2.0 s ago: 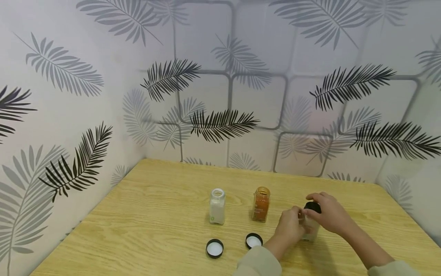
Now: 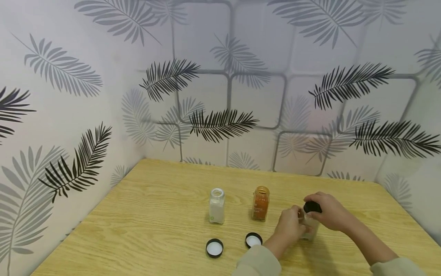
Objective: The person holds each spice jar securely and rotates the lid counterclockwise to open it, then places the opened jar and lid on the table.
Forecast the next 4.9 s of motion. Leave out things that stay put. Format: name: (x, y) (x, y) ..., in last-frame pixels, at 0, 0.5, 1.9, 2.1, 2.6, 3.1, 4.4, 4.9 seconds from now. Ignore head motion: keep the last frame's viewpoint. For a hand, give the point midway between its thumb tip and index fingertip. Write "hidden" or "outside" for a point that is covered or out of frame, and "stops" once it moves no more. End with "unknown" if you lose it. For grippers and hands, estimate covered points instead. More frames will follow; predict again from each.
black jar lid: (313, 207) (312, 208) (312, 206) (312, 205) (311, 206) (317, 201) (330, 224) (323, 245)
right hand: (299, 203) (300, 204) (300, 201) (300, 202) (300, 202) (303, 196) (320, 217) (315, 237)

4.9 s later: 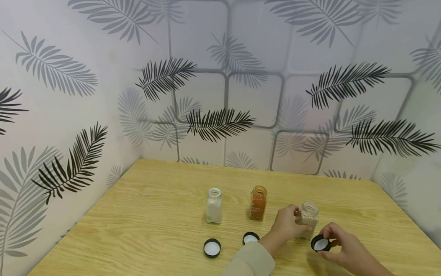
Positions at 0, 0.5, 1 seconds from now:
black jar lid: (320, 244) (312, 254) (307, 258)
right hand: (312, 236) (305, 244) (300, 247)

